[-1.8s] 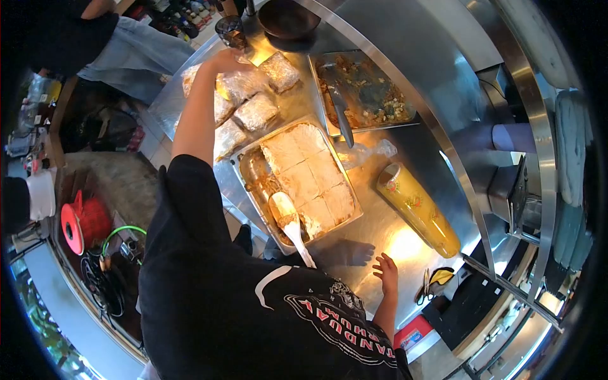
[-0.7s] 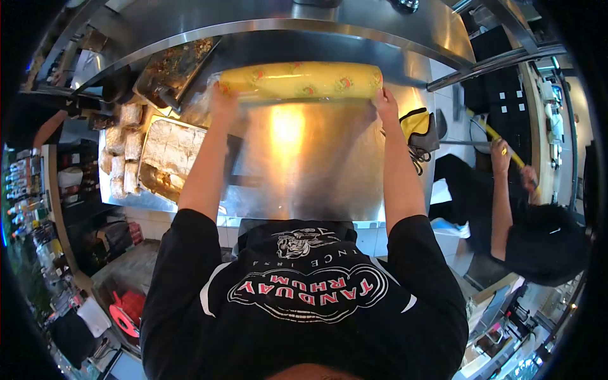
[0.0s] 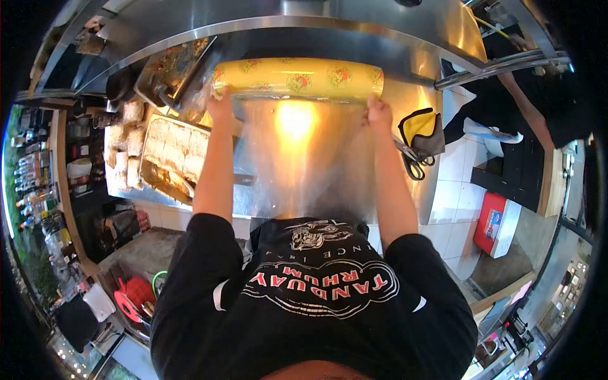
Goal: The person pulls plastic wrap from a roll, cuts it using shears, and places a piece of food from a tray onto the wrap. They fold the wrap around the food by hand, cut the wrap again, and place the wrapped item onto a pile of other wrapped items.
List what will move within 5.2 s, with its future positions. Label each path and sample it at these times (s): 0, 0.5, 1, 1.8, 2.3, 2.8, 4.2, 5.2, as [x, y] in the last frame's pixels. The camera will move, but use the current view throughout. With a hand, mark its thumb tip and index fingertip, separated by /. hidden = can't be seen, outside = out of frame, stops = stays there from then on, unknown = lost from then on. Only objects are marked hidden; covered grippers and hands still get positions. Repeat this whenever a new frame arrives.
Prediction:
yellow plastic wrap roll: [297, 78] [298, 78] [298, 69] [302, 58] [296, 59] [296, 62] [317, 87] [317, 87]
left hand: [229, 86]/[210, 85] [234, 91]/[239, 92] [229, 80]/[234, 76] [218, 74]/[227, 73] [229, 78]/[235, 82] [231, 78]/[232, 83] [221, 212]/[231, 208] [260, 215]/[261, 216]
right hand: [371, 95]/[371, 98] [350, 97]/[347, 98] [364, 88]/[363, 89] [357, 69]/[352, 71] [346, 69]/[344, 72] [336, 79]/[337, 82] [375, 214]/[379, 214] [350, 221]/[351, 222]

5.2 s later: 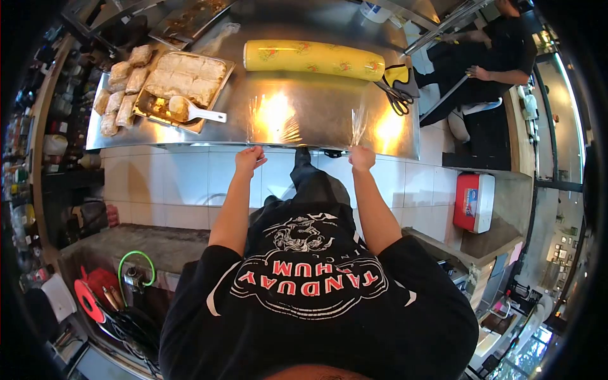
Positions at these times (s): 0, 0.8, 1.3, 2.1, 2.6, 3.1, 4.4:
yellow plastic wrap roll: [314, 58] [306, 56] [305, 39] stops
white plastic serving paddle: [193, 111] [193, 111] [193, 111] [193, 111] [193, 111] [177, 98] [168, 84]
clear plastic wrap sheet: [308, 112] [319, 116] [318, 101] [309, 97] stops
left hand: [261, 144]/[261, 147] [295, 135]/[295, 139] [291, 128]/[293, 132] [282, 128]/[281, 135] [79, 99]/[83, 94] [19, 164]/[16, 159] [180, 128]/[177, 128]
right hand: [351, 145]/[353, 146] [340, 48]/[341, 35] [334, 19]/[332, 14] [330, 34]/[330, 18] [226, 90]/[234, 83] [189, 92]/[180, 88] [157, 76]/[162, 73]

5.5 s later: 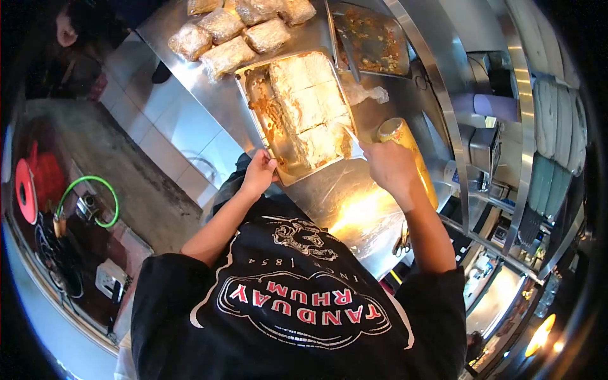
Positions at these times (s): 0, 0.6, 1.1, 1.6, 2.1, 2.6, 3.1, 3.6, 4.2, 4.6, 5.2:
white plastic serving paddle: [353, 144] [350, 139] [347, 137] [339, 145] [320, 161] [320, 166] [336, 186] [357, 239] [355, 250] [359, 235] [325, 165]
square slice of baked lasagna: [319, 145] [319, 145] [309, 149] [299, 153] [288, 150] [294, 150] [323, 161] [376, 221] [368, 222] stops
left hand: [275, 158]/[273, 158] [275, 159]/[274, 156] [276, 158]/[276, 152] [277, 159]/[278, 149] [276, 162]/[277, 152] [291, 157]/[281, 145] [324, 165]/[314, 147] [383, 214]/[381, 207] [375, 211]/[377, 205] [345, 184]/[346, 179] [276, 216]/[274, 206]
right hand: [372, 150]/[369, 149] [369, 150]/[365, 147] [364, 137]/[358, 132] [355, 144]/[349, 139] [334, 165]/[326, 159] [335, 175]/[328, 166] [347, 200]/[343, 188] [358, 247]/[358, 243] [351, 267]/[351, 257] [363, 262]/[363, 248] [336, 189]/[331, 172]

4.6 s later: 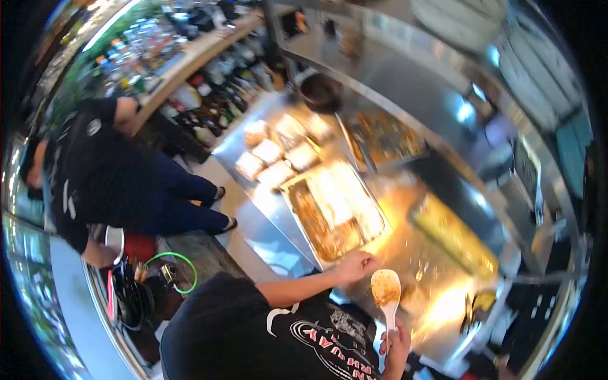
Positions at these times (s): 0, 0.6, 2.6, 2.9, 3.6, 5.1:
white plastic serving paddle: [389, 304] [357, 249] stops
clear plastic wrap sheet: [427, 299] [427, 299] [427, 299] [427, 299] [419, 291] [441, 286]
left hand: [372, 260]/[374, 256] [302, 281]/[301, 273] unknown
right hand: [391, 329]/[393, 316] [366, 266]/[362, 253] unknown

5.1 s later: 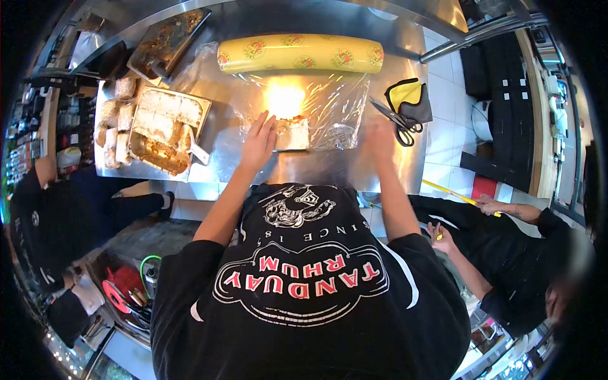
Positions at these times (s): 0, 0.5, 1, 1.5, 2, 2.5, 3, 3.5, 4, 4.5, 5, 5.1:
black-handled kitchen shears: [397, 121] [394, 118] [403, 91] [390, 76] [375, 77] [362, 78] [352, 76] [306, 74] [217, 76] [406, 101] [402, 113] [402, 113]
left hand: [275, 130]/[275, 115] [363, 113]/[359, 110] [361, 100]/[355, 99] [366, 101]/[362, 96] [365, 102]/[360, 96] [364, 104]/[362, 98] [365, 105]/[362, 99] [365, 105]/[361, 98] [364, 107]/[363, 100] [371, 106]/[373, 105] [280, 92]/[281, 80] [285, 92]/[287, 77]
right hand: [369, 128]/[370, 118] [405, 130]/[412, 122] [407, 95]/[420, 98] [393, 80]/[410, 77] [378, 83]/[386, 79] [360, 83]/[382, 80] [352, 80]/[370, 80] [306, 84]/[324, 76] [215, 84]/[234, 80] [399, 109]/[414, 118] [351, 95]/[356, 82] [334, 93]/[339, 81]

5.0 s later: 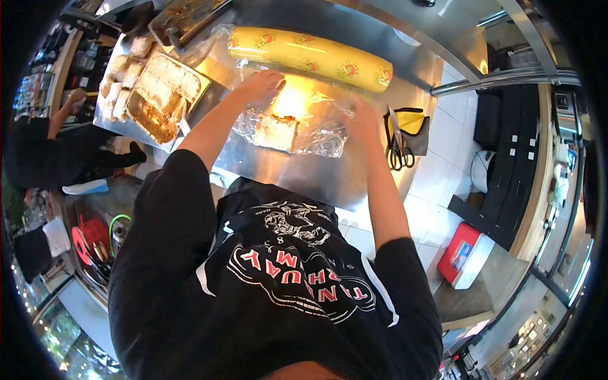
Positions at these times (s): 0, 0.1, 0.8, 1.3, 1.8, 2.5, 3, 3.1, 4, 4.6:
square slice of baked lasagna: [276, 132] [276, 132] [276, 132] [276, 132] [273, 134] [268, 136] [260, 131] [254, 129] [260, 135] [257, 136]
clear plastic wrap sheet: [290, 114] [290, 113] [275, 136] [268, 137] [272, 135] [275, 135] [259, 130] [254, 129] [258, 134] [257, 135]
left hand: [279, 88]/[283, 77] [282, 89]/[289, 75] [245, 137]/[245, 134] [239, 129]/[237, 126] [259, 135]/[257, 112] [252, 147]/[258, 128] [272, 160]/[281, 145] [267, 160]/[276, 149] [238, 124]/[238, 121] [224, 125]/[222, 120]
right hand: [347, 107]/[355, 97] [331, 102]/[339, 91] [314, 158]/[312, 155] [300, 146]/[307, 145] [283, 136]/[297, 121] [305, 138]/[324, 131] [266, 129]/[273, 129] [255, 127]/[263, 123] [262, 132]/[290, 120] [219, 130]/[233, 110]

